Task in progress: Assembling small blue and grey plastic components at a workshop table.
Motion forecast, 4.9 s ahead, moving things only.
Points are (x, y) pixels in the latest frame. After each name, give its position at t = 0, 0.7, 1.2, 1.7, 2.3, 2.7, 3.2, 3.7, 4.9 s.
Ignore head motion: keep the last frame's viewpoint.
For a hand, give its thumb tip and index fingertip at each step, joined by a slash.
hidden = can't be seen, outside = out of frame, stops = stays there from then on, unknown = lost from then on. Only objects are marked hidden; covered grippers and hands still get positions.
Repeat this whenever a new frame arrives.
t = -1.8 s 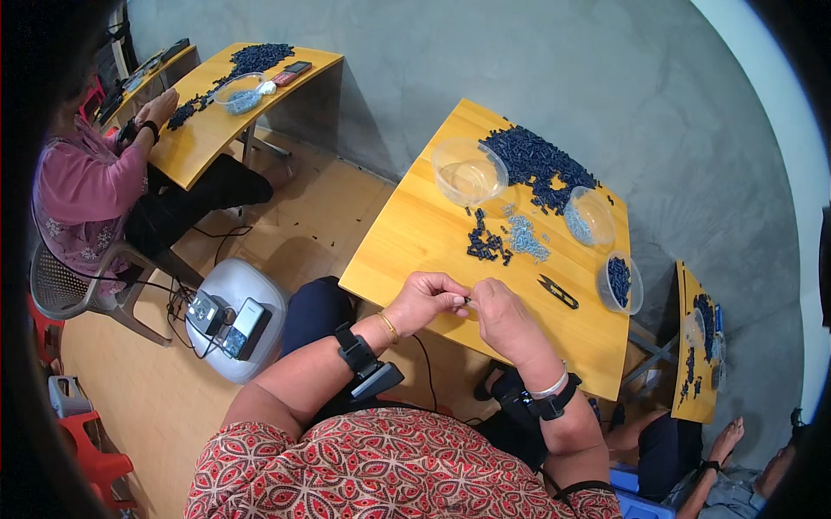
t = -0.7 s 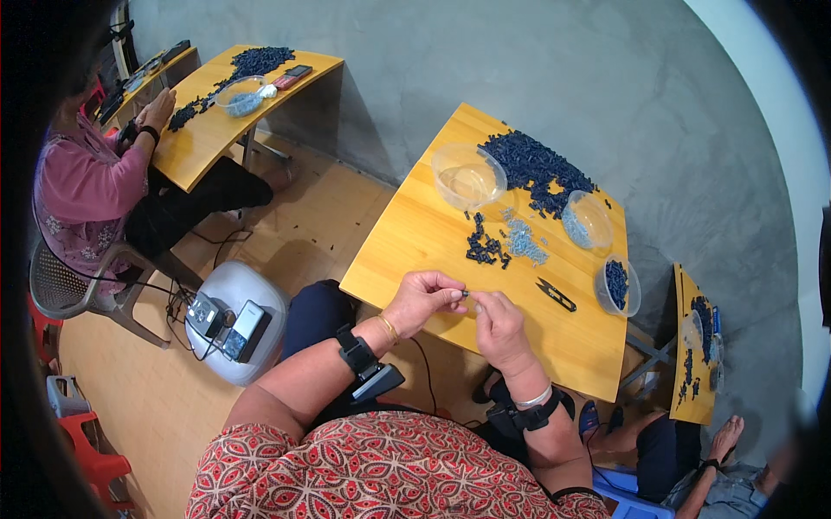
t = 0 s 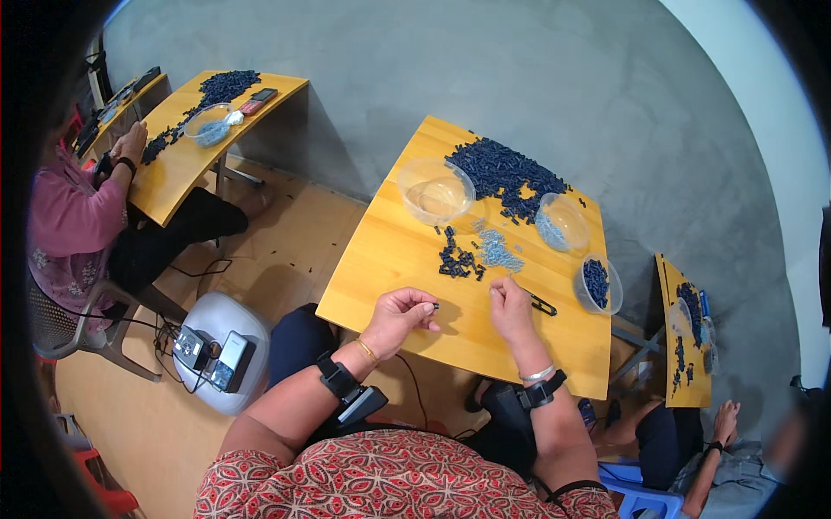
small dark blue plastic socket: (436, 306) (437, 305) (437, 305) (438, 306) (438, 311) (436, 315) (441, 309) (452, 314) hidden
small dark blue plastic plug: hidden (482, 286) (450, 309) (447, 307) (444, 313) (440, 316) (448, 311) hidden hidden
right hand: (491, 294)/(491, 287) (485, 291)/(485, 289) (453, 310)/(451, 309) (452, 311)/(451, 308) (447, 316)/(452, 313) (440, 315)/(445, 314) (451, 320)/(452, 312) (453, 323)/(457, 319) (464, 300)/(459, 297)

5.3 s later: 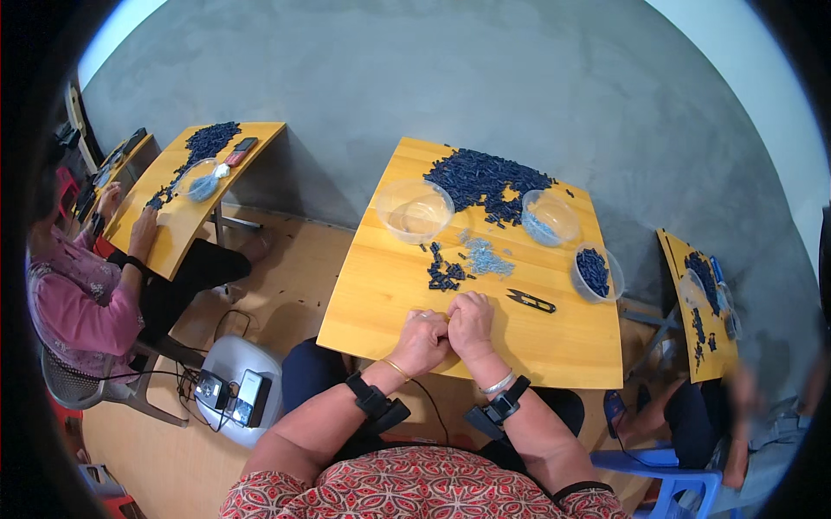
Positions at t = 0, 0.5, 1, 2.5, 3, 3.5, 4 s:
left hand: (447, 342)/(443, 343) (447, 344)/(444, 345) (450, 341)/(445, 339) (408, 325)/(414, 324) stops
right hand: (455, 313)/(451, 317) (456, 314)/(454, 319) (459, 314)/(457, 315) (582, 287)/(585, 285) (458, 296)/(457, 291) (447, 279)/(447, 276) (445, 286)/(447, 280)

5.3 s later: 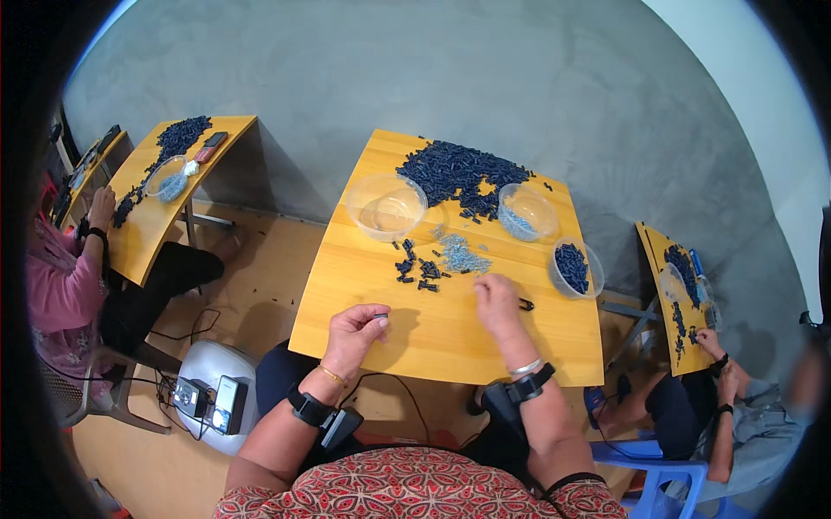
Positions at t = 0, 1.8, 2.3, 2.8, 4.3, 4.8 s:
small dark blue plastic socket: (382, 317) (393, 313) (398, 315) (403, 318) stops
left hand: (382, 320)/(385, 313) (386, 318)/(394, 310) (394, 321)/(398, 314) (399, 326)/(404, 318) stops
right hand: (476, 290)/(476, 288) (452, 292)/(451, 292) (414, 312)/(412, 310) stops

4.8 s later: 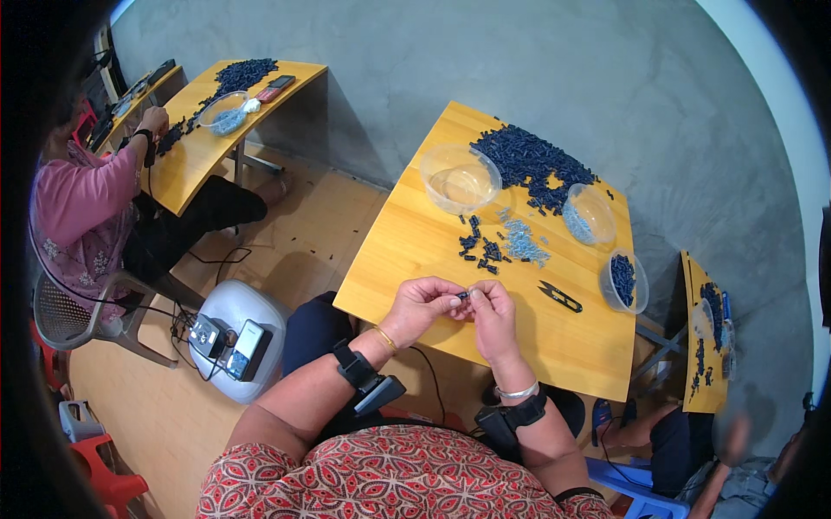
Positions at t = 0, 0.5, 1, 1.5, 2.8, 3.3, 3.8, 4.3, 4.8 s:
small dark blue plastic socket: (462, 296) (459, 299) (459, 296) (455, 296) (461, 305) (460, 302) (465, 296) (484, 320) (514, 358)
left hand: (454, 302)/(460, 296) (451, 303)/(455, 301) (451, 300)/(454, 297) (447, 301)/(452, 297) (454, 311)/(461, 309) (451, 304)/(458, 306) (456, 299)/(462, 301) (440, 278)/(443, 282) (496, 361)/(513, 356)
right hand: (470, 294)/(468, 295) (465, 298)/(467, 299) (475, 306)/(472, 295) (469, 314)/(463, 298) (465, 306)/(467, 308) (470, 258)/(468, 254) (482, 254)/(478, 249) (518, 251)/(519, 249) (560, 385)/(557, 381)

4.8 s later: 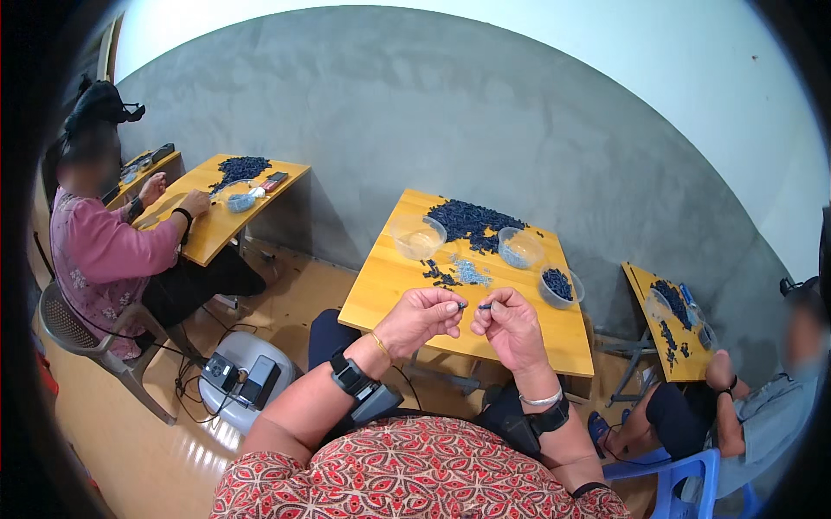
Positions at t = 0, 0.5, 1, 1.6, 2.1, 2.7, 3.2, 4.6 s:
small dark blue plastic socket: (462, 305) (459, 312) (454, 310) (453, 322) stops
small dark blue plastic plug: (484, 306) (470, 311) (463, 310) (461, 323) (461, 324) (460, 328) (458, 330) (466, 324)
left hand: (450, 307)/(461, 305) (448, 315)/(459, 312) (447, 313)/(454, 311) (445, 323)/(453, 323) (445, 321)/(452, 322) (443, 325)/(451, 326) (442, 329)/(450, 330) (445, 325)/(453, 323)
right hand: (493, 307)/(490, 305) (481, 311)/(476, 309) (471, 310)/(469, 305) (463, 325)/(465, 319) (464, 329)/(465, 323) (463, 333)/(464, 328) (462, 335)/(464, 330) (470, 332)/(470, 325)

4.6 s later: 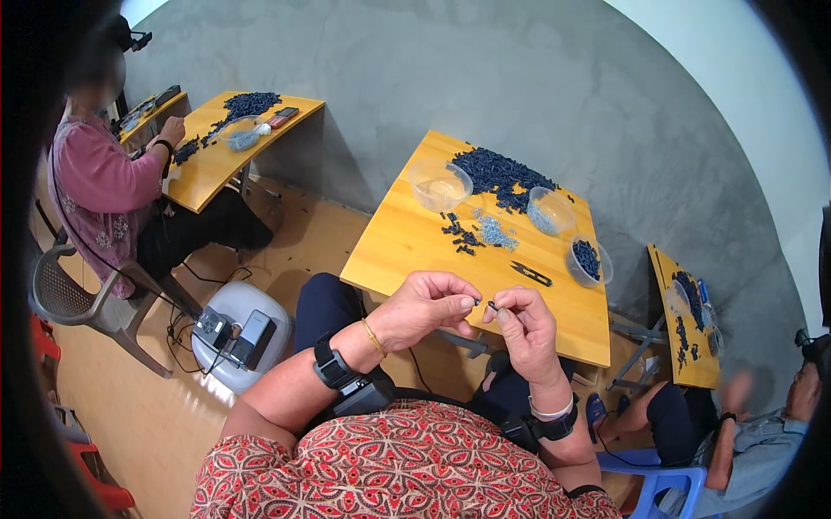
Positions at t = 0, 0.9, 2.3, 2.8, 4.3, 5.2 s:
small dark blue plastic plug: (492, 305) (478, 308) (472, 318) hidden (468, 298) hidden
left hand: (466, 303)/(476, 300) (461, 305)/(471, 302) (461, 311)/(467, 315) (459, 304)/(465, 309) (459, 296)/(464, 295) (462, 309)/(464, 305)
right hand: (496, 315)/(497, 307) (482, 317)/(485, 313) (477, 323)/(480, 323) (470, 313)/(469, 313) (470, 300)/(467, 303) (480, 309)/(477, 307)

